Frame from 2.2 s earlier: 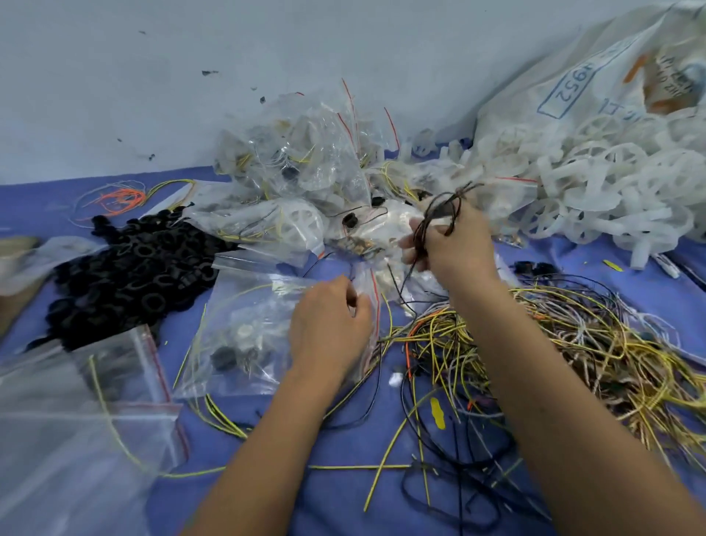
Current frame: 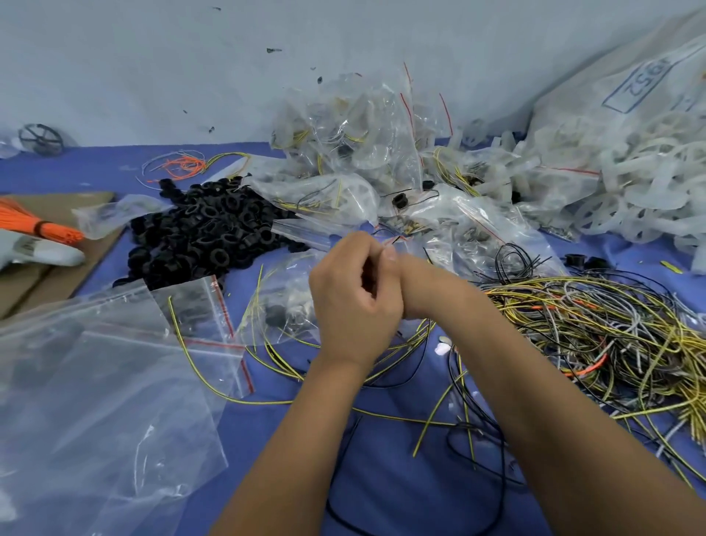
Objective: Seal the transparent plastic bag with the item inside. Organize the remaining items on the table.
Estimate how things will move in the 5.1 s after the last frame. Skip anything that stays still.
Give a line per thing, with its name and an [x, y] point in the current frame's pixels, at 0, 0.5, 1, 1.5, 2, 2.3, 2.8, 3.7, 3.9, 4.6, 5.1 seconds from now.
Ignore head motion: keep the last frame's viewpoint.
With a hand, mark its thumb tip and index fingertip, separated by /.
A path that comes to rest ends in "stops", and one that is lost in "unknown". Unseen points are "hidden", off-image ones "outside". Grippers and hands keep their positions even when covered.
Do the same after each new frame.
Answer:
clear zip bag with red seal: [303, 301] [302, 295] [328, 295] [320, 289] [327, 290] [327, 290] [327, 290] [298, 311] [297, 312] [305, 310] [307, 311]
yellow wire coil: hidden hidden hidden hidden hidden hidden hidden [431, 265] [433, 264] [437, 247] [456, 239]
clear bag of small metal parts: [458, 227] [458, 227] [458, 227] [458, 227] [458, 227] [458, 227] [450, 201] [465, 217] stops
left hand: [378, 249]/[373, 274] [379, 244]/[373, 272] [429, 260]/[423, 280] [397, 253]/[393, 277] [463, 207]/[451, 234] [458, 209]/[454, 232] [431, 230]/[417, 244] [374, 281]/[370, 292] [376, 280]/[371, 292] [418, 276]/[403, 250] [401, 290]/[387, 280]

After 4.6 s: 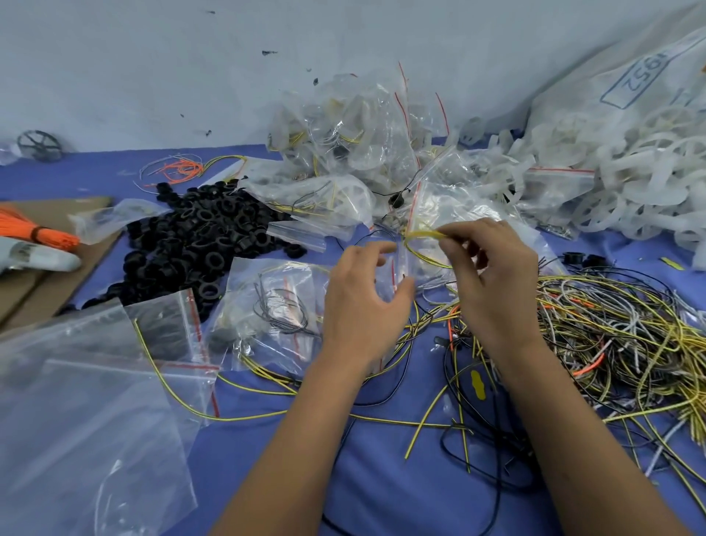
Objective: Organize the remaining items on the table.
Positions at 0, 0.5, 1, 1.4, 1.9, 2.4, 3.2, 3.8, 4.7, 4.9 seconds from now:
clear zip bag with red seal: [298, 313] [301, 314] [295, 315] [289, 312] [293, 311] [307, 313] [284, 309] [314, 303] [307, 327] [301, 325]
yellow wire coil: [430, 248] [450, 239] [420, 262] [405, 291] [403, 302] [408, 335] [389, 316] [336, 274] [294, 329] [293, 331]
left hand: [412, 277]/[397, 251] [396, 291]/[381, 282] [368, 285]/[370, 301] [368, 258]/[366, 279] [380, 266]/[376, 286] [415, 278]/[404, 297] [351, 245]/[350, 273] [416, 266]/[406, 290] [419, 263]/[411, 285] [388, 250]/[383, 279]
right hand: [446, 240]/[441, 234] [477, 231]/[469, 239] [449, 245]/[445, 253] [427, 265]/[427, 274] [394, 268]/[392, 274] [405, 286]/[395, 293] [384, 288]/[373, 278] [384, 299]/[372, 284] [393, 261]/[355, 268] [399, 246]/[358, 280]

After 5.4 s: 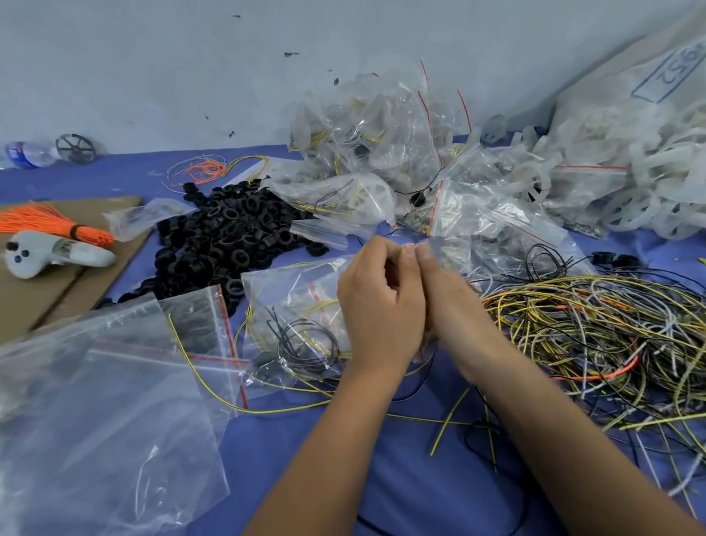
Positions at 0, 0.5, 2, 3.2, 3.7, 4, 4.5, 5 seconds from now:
clear zip bag with red seal: [322, 320] [321, 321] [323, 322] [331, 321] [330, 319] [327, 321] [343, 309] [335, 309]
grey-white wire coil: hidden hidden [465, 312] [451, 319] [489, 253] [431, 303] hidden hidden
left hand: [401, 246]/[401, 272] [385, 249]/[391, 276] [394, 266]/[396, 289] [431, 257]/[427, 272] [387, 253]/[395, 274] [385, 249]/[390, 273] [456, 260]/[453, 271] [401, 239]/[403, 256]
right hand: [424, 240]/[376, 285] [462, 233]/[440, 252] [453, 297]/[453, 292] [435, 294]/[430, 308] [486, 233]/[477, 239] [443, 277]/[443, 290] [430, 309]/[414, 308] [401, 284]/[379, 289]

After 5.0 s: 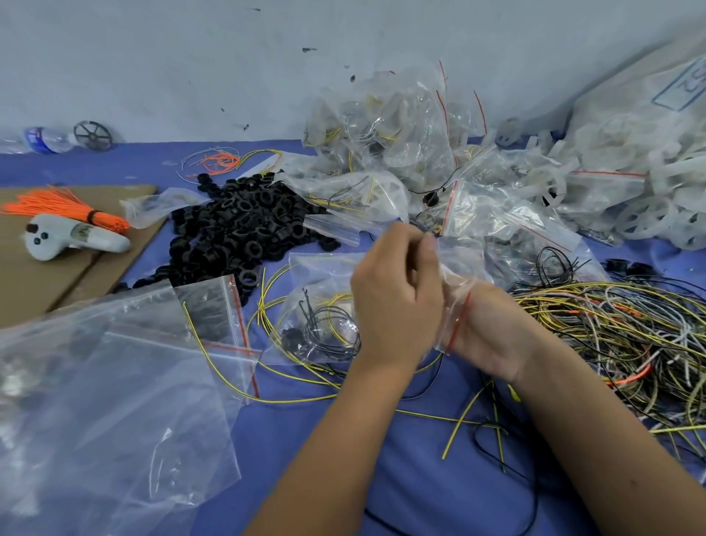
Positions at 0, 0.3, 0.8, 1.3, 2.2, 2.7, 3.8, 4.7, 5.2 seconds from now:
clear zip bag with red seal: [347, 304] [354, 309] [353, 307] [337, 311] [340, 315] [340, 315] [340, 315] [336, 318] [335, 318]
white plastic spoked wheel: hidden hidden hidden hidden hidden hidden [549, 207] [439, 250] [442, 251]
clear bag of small metal parts: [494, 220] [494, 220] [494, 220] [494, 220] [501, 195] [481, 196] [520, 250] [532, 240] [532, 240]
left hand: [418, 236]/[420, 254] [368, 243]/[372, 252] [402, 255]/[389, 257] [453, 260]/[423, 273] [504, 221]/[482, 214] [534, 250]/[510, 232] [496, 231]/[465, 209] [461, 307]/[430, 317] [449, 287]/[424, 296]
right hand: [415, 281]/[393, 285] [392, 310]/[395, 303] [417, 318]/[425, 329] [419, 298]/[408, 312] [550, 180]/[544, 175] [526, 208]/[524, 176] [569, 215]/[558, 187] [458, 247]/[456, 237] [460, 249]/[455, 246]

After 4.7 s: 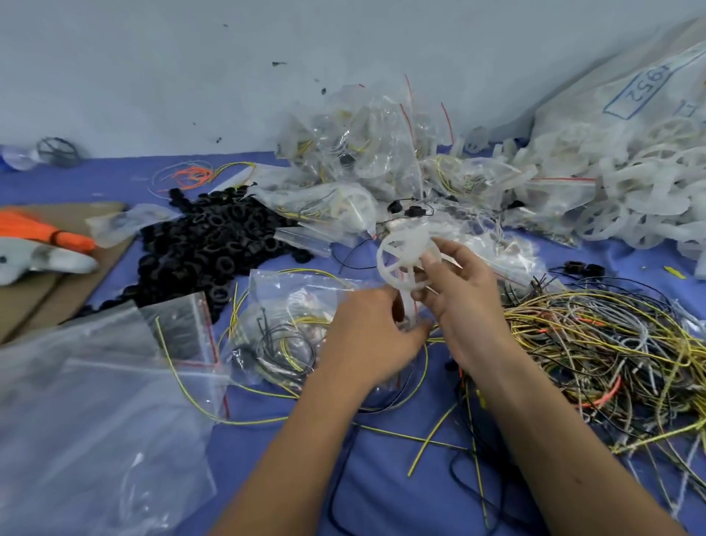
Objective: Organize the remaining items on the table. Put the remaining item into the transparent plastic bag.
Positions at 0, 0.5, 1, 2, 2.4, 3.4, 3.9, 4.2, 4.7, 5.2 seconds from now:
clear zip bag with red seal: [309, 332] [307, 331] [306, 324] [307, 326] [312, 319] [359, 310] [371, 313] [361, 317] [295, 317] [290, 329]
black wire coil: [287, 347] [287, 347] [287, 347] [287, 347] [287, 347] [351, 335] [371, 341] [351, 337] [288, 333] [284, 338]
yellow wire coil: [302, 344] [302, 344] [302, 344] [302, 344] [302, 344] [353, 327] [363, 332] [350, 328] [293, 326] [290, 329]
white plastic spoked wheel: [406, 260] [409, 261] [416, 256] [408, 277] [419, 285] [400, 276] [416, 279] [400, 276] hidden hidden
white plastic spoked wheel: hidden hidden hidden hidden hidden hidden hidden hidden [419, 218] [388, 275]
left hand: [428, 315]/[399, 326] [417, 296]/[393, 305] [384, 325]/[387, 341] [407, 276]/[399, 293] [402, 263]/[394, 288] [480, 227]/[470, 248] [497, 248]/[492, 267] [475, 257]/[471, 275] [358, 253]/[365, 274] [359, 246]/[362, 269]
right hand: [423, 257]/[422, 247] [426, 259]/[420, 255] [433, 253]/[432, 262] [398, 279]/[411, 300] [406, 278]/[408, 282] [500, 230]/[486, 231] [579, 236]/[595, 221] [612, 214]/[603, 209] [444, 239]/[435, 223] [405, 274]/[401, 257]

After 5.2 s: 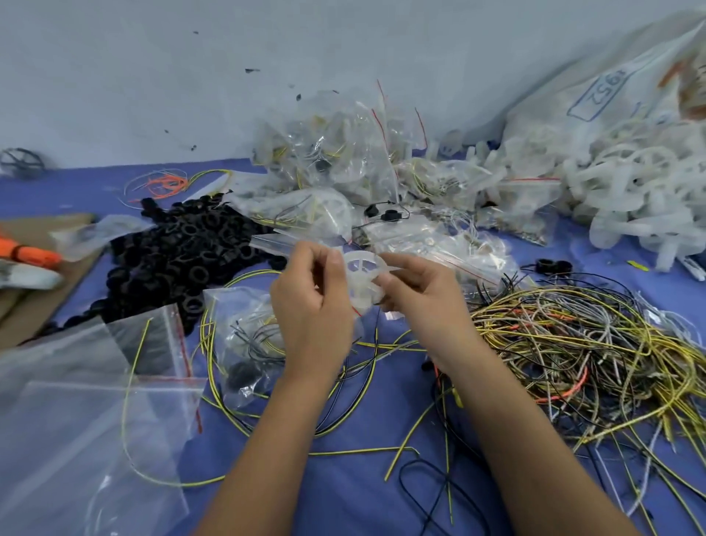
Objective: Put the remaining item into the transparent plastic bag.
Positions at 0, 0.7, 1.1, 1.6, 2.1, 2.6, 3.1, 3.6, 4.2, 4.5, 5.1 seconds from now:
clear zip bag with red seal: [265, 337] [282, 319] [307, 310] [347, 312] [350, 319] [397, 375] [378, 377] [377, 385] [382, 389] stops
black wire coil: [260, 346] [263, 354] [273, 351] [341, 358] [338, 385] [449, 405] [419, 410] stops
yellow wire coil: [268, 337] [271, 338] [289, 347] [346, 352] [362, 371] [453, 394] [424, 403] stops
white plastic spoked wheel: hidden [282, 308] [312, 314] [328, 304] [325, 327] [389, 392] [362, 394] stops
white plastic spoked wheel: [363, 279] [313, 304] [335, 300] [375, 303] [389, 309] [414, 339] [395, 350] stops
left hand: [330, 251]/[334, 274] [403, 256]/[395, 269] [363, 222]/[373, 240] [362, 245]/[343, 245] [361, 205]/[359, 222] [325, 291]/[320, 291] [312, 262]/[303, 265] [311, 288]/[296, 276] [391, 271]/[387, 273] [389, 273]/[383, 277] [379, 283]/[373, 285]
right hand: [380, 277]/[375, 261] [376, 307]/[374, 313] [345, 320]/[363, 320] [432, 234]/[416, 253] [395, 263]/[391, 242] [399, 265]/[403, 274] [405, 252]/[400, 275] [421, 254]/[416, 267] [396, 258]/[393, 273] [404, 257]/[399, 270] [397, 263]/[392, 276]

